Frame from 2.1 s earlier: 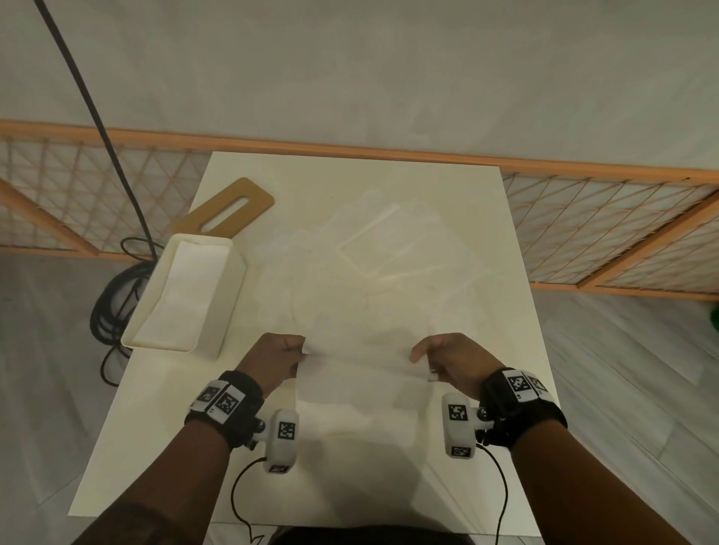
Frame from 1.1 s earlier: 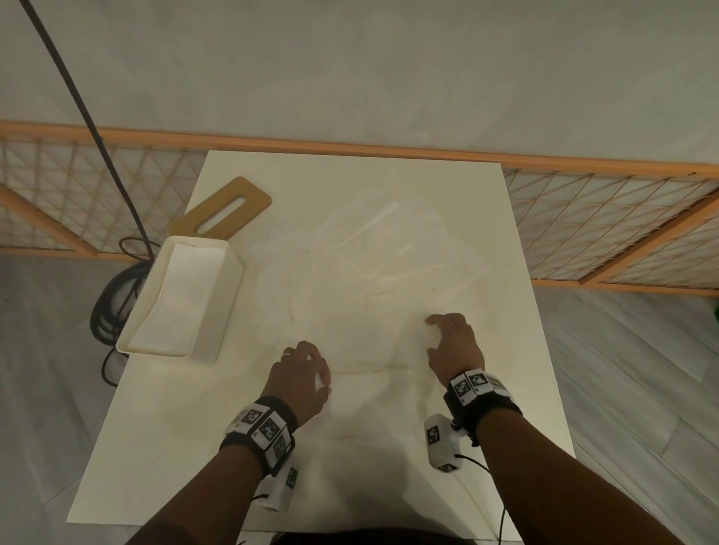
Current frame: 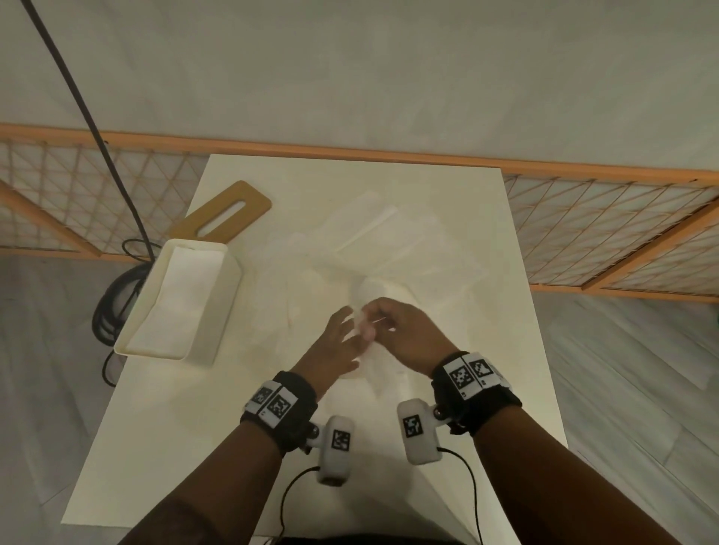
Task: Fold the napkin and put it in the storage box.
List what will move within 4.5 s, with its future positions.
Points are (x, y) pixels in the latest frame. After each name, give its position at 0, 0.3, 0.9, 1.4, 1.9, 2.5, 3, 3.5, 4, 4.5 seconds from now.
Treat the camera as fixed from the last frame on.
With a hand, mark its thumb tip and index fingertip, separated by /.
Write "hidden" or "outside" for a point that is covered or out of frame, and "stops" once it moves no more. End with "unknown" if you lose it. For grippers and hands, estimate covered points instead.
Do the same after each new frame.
white paper napkin: (380, 326) (343, 336) (357, 352) (353, 386) (352, 411) (363, 409) (363, 409) hidden hidden hidden
white paper napkin: hidden hidden hidden hidden (416, 333) (420, 329) (380, 334) (351, 355) (343, 334) (353, 335)
left hand: (375, 326)/(371, 312) (331, 329)/(336, 321) (309, 349)/(317, 341) (304, 376)/(310, 366) (296, 405)/(308, 404) (320, 380)/(323, 375) (376, 309)/(386, 330) (325, 329)/(328, 336) (298, 303)/(299, 305) (293, 323)/(309, 322)
right hand: (363, 323)/(361, 321) (393, 306)/(389, 299) (406, 342)/(398, 332) (399, 371)/(393, 364) (398, 403)/(395, 396) (430, 338)/(433, 345) (379, 318)/(383, 329) (386, 315)/(390, 335) (385, 310)/(390, 314) (415, 317)/(400, 312)

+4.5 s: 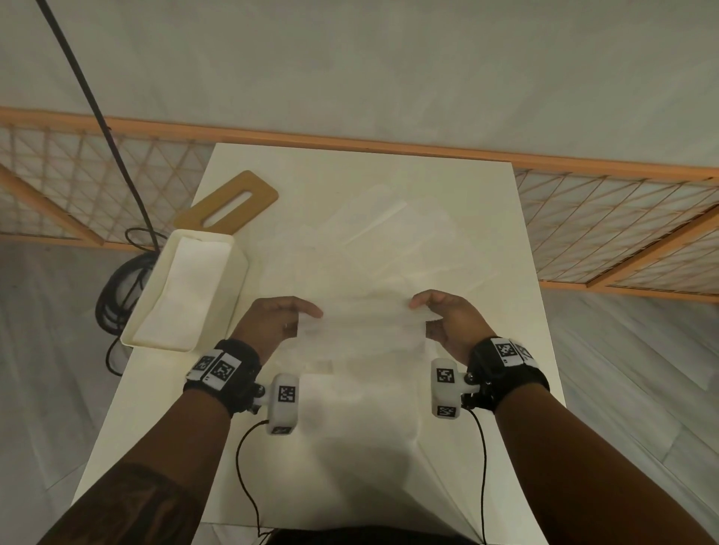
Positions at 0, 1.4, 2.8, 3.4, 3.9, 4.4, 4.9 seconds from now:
white paper napkin: (362, 330) (362, 414) hidden hidden hidden hidden hidden
white paper napkin: hidden (372, 338) (365, 351) (358, 408) stops
white paper napkin: hidden hidden hidden (375, 336) (375, 337) (375, 338) (397, 341)
left hand: (301, 317)/(317, 317) (337, 354)/(324, 334) (316, 340)/(318, 335) (307, 389)/(314, 383) (327, 391)/(319, 385) (317, 372)/(313, 372) (351, 324)/(333, 285)
right hand: (424, 314)/(410, 309) (419, 320)/(430, 326) (433, 328)/(406, 323) (405, 386)/(396, 369) (398, 352)/(420, 340) (425, 326)/(426, 332) (429, 307)/(408, 299)

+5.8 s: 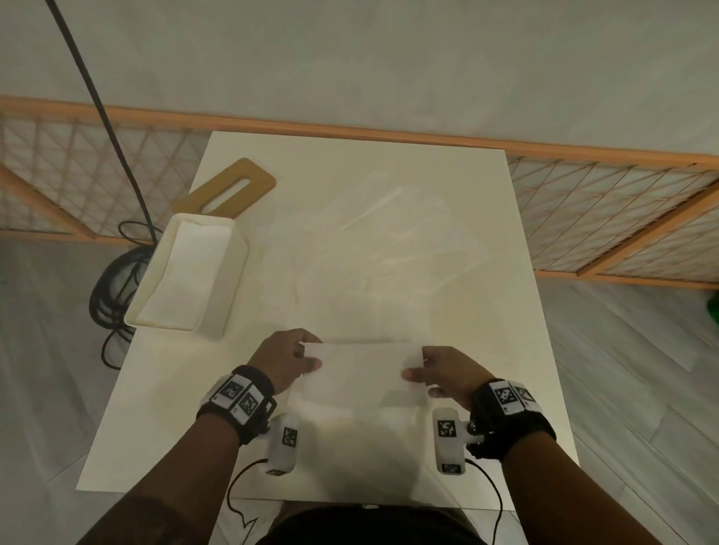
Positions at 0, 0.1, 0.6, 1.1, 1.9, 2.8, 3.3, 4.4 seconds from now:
white paper napkin: (371, 315) (371, 315) (373, 319) (378, 313) (390, 320) (381, 319) (368, 350) (364, 387)
white paper napkin: hidden hidden hidden hidden hidden hidden (380, 300) (377, 316)
left hand: (319, 362)/(318, 348) (317, 365)/(319, 350) (343, 383)/(343, 350) (348, 380)/(342, 349) (374, 312)/(367, 294) (323, 312)/(330, 306) (317, 326)/(327, 334) (316, 385)/(329, 375)
right hand: (403, 376)/(402, 368) (404, 381)/(407, 375) (404, 330)/(429, 324) (424, 310)/(425, 321) (428, 301)/(418, 299) (422, 320)/(413, 305) (428, 330)/(407, 339) (408, 323)/(425, 329)

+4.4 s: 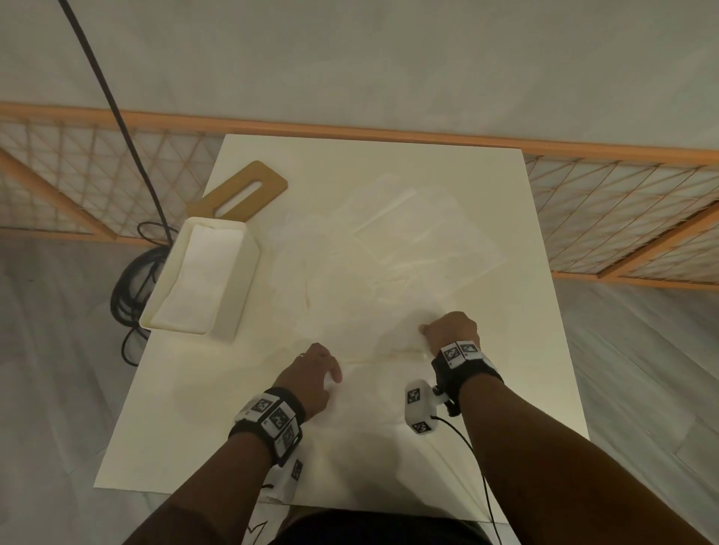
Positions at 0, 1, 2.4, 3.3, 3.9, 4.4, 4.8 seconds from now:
white paper napkin: (388, 320) (414, 364) (389, 347) (378, 371) (377, 395) (384, 391) (384, 391)
left hand: (325, 390)/(338, 380) (375, 312)/(380, 302) (344, 328)/(353, 317) (322, 361)/(345, 353) (323, 388)/(336, 386) (349, 380)/(351, 380) (345, 361)/(349, 361)
right hand: (419, 328)/(436, 335) (449, 312)/(436, 306) (436, 327)/(416, 328) (431, 338)/(422, 340) (416, 385)/(428, 369) (430, 269)/(427, 269) (382, 260)/(382, 245)

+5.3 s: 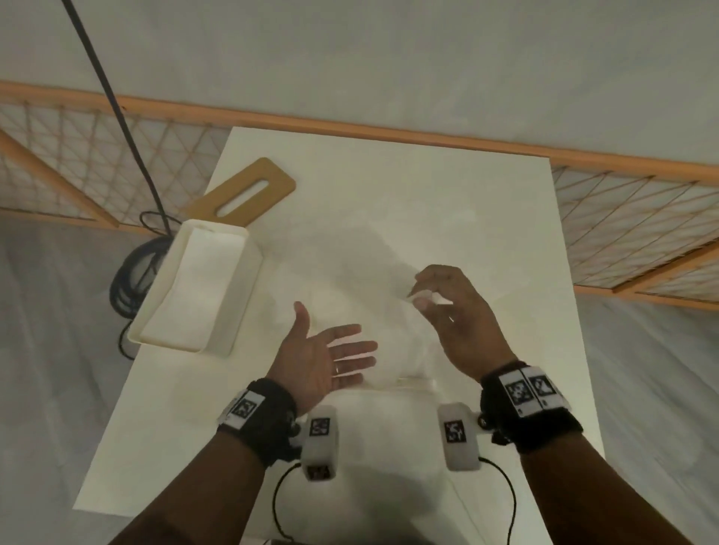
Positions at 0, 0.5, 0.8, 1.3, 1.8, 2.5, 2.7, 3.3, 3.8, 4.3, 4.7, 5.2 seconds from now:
white paper napkin: (376, 298) (377, 366) (368, 399) (382, 427) (381, 427) (395, 466) (395, 466) (395, 466) (395, 466) (395, 466) hidden hidden
white paper napkin: hidden hidden hidden (453, 311) (453, 311) (453, 311) (455, 315) (453, 351) (428, 398) (402, 401) (394, 438) (388, 437)
left hand: (302, 305)/(359, 335) (345, 361)/(353, 363) (377, 383)/(383, 387) (338, 383)/(344, 378) (344, 392)/(333, 367) (349, 413)/(353, 395) (348, 412)/(351, 395) (362, 322)/(368, 317) (386, 365)/(385, 343) (344, 361)/(357, 354) (341, 384)/(354, 388) (341, 420)/(340, 394)
right hand: (419, 298)/(412, 295) (388, 394)/(378, 405) (411, 345)/(419, 307) (457, 381)/(438, 384) (437, 410)/(431, 394) (461, 325)/(483, 326) (464, 318)/(472, 333) (476, 334)/(494, 328) (489, 315)/(441, 337) (453, 372)/(441, 365) (452, 382)/(433, 389) (419, 428)/(433, 382)

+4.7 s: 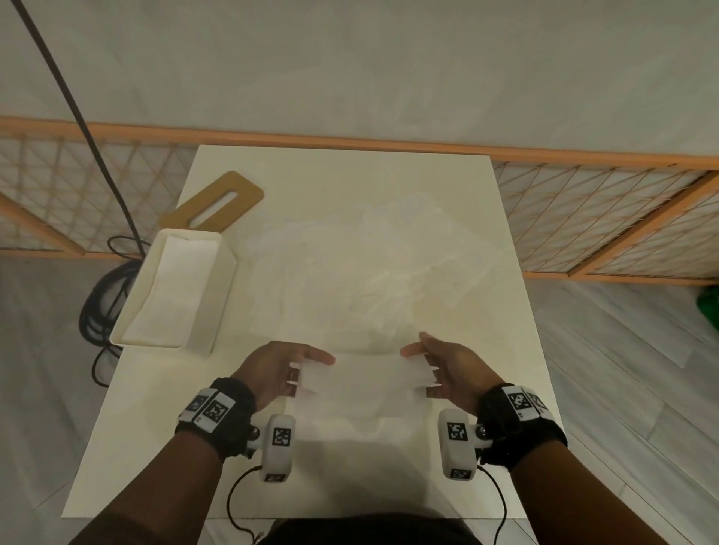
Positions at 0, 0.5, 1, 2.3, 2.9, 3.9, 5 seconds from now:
stack of folded white napkins: (362, 427) (362, 427) (381, 405) (376, 397) (371, 396) (385, 393) (127, 268)
left hand: (317, 357)/(330, 363) (322, 400)/(319, 375) (369, 424)/(358, 377) (377, 392)/(364, 366) (375, 413)/(345, 362) (366, 376)/(353, 344) (140, 292)/(153, 283)
right hand: (416, 348)/(401, 357) (394, 398)/(404, 356) (408, 410)/(412, 403) (377, 374)/(390, 376) (377, 403)/(398, 369) (381, 371)/(383, 353) (179, 293)/(173, 276)

